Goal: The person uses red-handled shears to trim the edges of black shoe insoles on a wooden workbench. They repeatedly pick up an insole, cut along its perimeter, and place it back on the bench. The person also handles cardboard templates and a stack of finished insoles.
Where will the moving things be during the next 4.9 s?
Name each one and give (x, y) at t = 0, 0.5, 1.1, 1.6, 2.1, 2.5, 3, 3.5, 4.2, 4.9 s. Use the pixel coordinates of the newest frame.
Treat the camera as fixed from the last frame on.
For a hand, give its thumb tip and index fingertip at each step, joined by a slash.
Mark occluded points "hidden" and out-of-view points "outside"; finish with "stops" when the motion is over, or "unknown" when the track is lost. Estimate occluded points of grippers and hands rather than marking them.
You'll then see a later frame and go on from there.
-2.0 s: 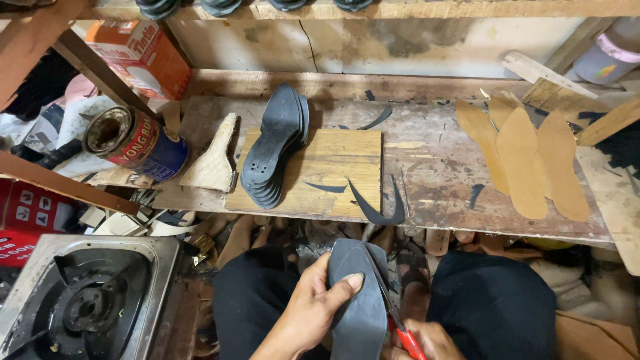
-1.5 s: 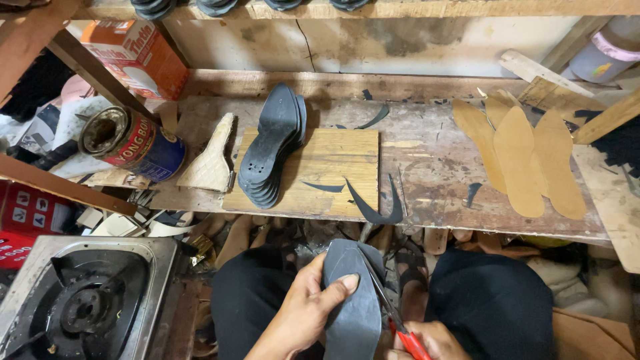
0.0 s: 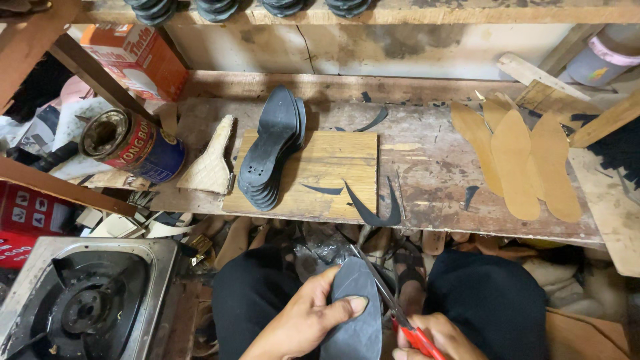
black shoe insole: (352, 336) (345, 340) (328, 313) (302, 244) (294, 242) (297, 247) (300, 243) (304, 249) (303, 250) (312, 259)
red-handled shears: (401, 318) (416, 327) (426, 317) (407, 293) (400, 286) (402, 292) (414, 304) (415, 309) (415, 309) (415, 315)
left hand: (364, 305)/(372, 284) (362, 321)/(371, 306) (326, 242)/(351, 262) (343, 237)/(340, 221) (341, 241)/(339, 225) (341, 250)/(339, 232) (342, 250)/(341, 234) (344, 258)/(345, 242) (346, 264)/(348, 245) (355, 279)/(359, 265)
right hand: (404, 347)/(411, 349) (433, 349)/(444, 352) (441, 331)/(449, 341) (401, 326)/(408, 329) (392, 313)/(389, 309) (394, 322)/(399, 321) (413, 341)/(422, 335) (413, 344)/(426, 341) (424, 326)/(430, 338) (423, 337)/(423, 342)

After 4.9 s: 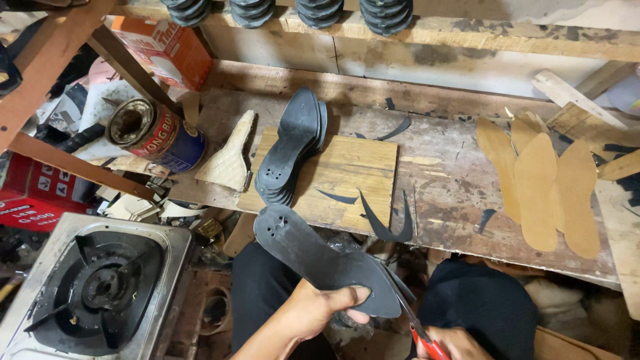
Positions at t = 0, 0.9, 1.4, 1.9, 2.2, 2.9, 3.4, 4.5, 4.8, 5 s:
black shoe insole: (322, 266) (336, 231) (336, 238) (342, 255) (336, 256) (338, 274) (342, 286) (362, 321) (344, 313) (343, 308)
red-handled shears: (416, 325) (412, 292) (420, 308) (418, 321) (419, 329) (417, 339) (418, 348) (421, 342) (431, 330) (421, 353)
left hand: (363, 292)/(368, 277) (369, 250)/(368, 234) (365, 256)/(366, 240) (371, 277)/(370, 255) (367, 279)/(368, 258) (370, 298)/(372, 280) (370, 313)/(373, 290) (386, 355)/(388, 328) (369, 340)/(371, 314) (367, 336)/(370, 304)
right hand: (422, 348)/(421, 352) (407, 324)/(417, 323) (416, 343)/(431, 342) (408, 347)/(417, 343) (414, 358)/outside outside outside outside outside/(430, 352) outside/(428, 353)

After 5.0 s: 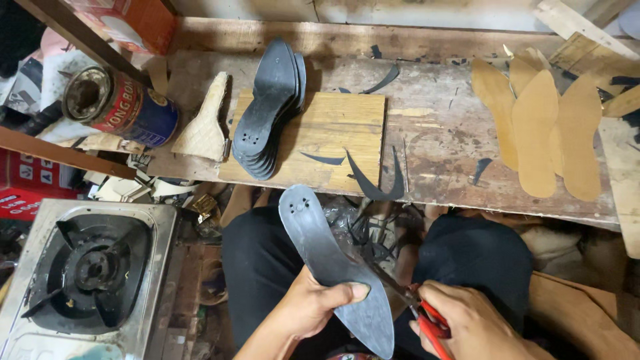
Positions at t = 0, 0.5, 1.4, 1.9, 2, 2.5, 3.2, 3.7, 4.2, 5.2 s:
black shoe insole: (334, 268) (333, 276) (337, 266) (358, 272) (359, 274) (344, 285) (345, 294) (330, 282) (335, 282) (344, 279)
red-handled shears: (416, 305) (414, 310) (417, 284) (425, 267) (421, 268) (399, 276) (396, 282) (412, 271) (422, 275) (429, 271)
left hand: (359, 293)/(361, 262) (358, 301)/(364, 269) (366, 283)/(368, 265) (313, 261)/(324, 205) (321, 263)/(322, 205) (338, 251)/(339, 232) (348, 262)/(351, 241) (348, 268)/(352, 254) (358, 278)/(360, 262) (369, 278)/(375, 259)
right hand: (415, 328)/(422, 304) (426, 335)/(417, 298) (408, 320)/(412, 315) (432, 305)/(431, 305) (427, 304)/(421, 296) (391, 313)/(407, 264) (390, 314)/(412, 274) (418, 301)/(434, 258) (431, 300)/(447, 272) (460, 292)/(453, 264)

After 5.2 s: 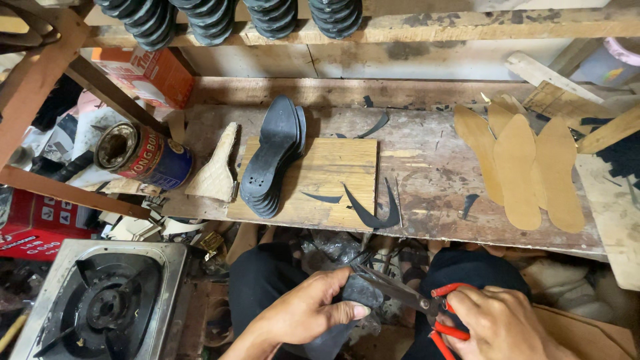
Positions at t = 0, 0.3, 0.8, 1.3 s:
black shoe insole: (343, 315) (343, 316) (334, 314) (269, 213)
red-handled shears: (430, 307) (430, 308) (444, 293) (433, 277)
left hand: (367, 313)/(372, 294) (367, 314)/(370, 297) (359, 309)/(359, 297) (316, 256)/(306, 230)
right hand: (462, 328)/(453, 299) (457, 328)/(450, 298) (451, 312)/(452, 285) (421, 299)/(437, 291)

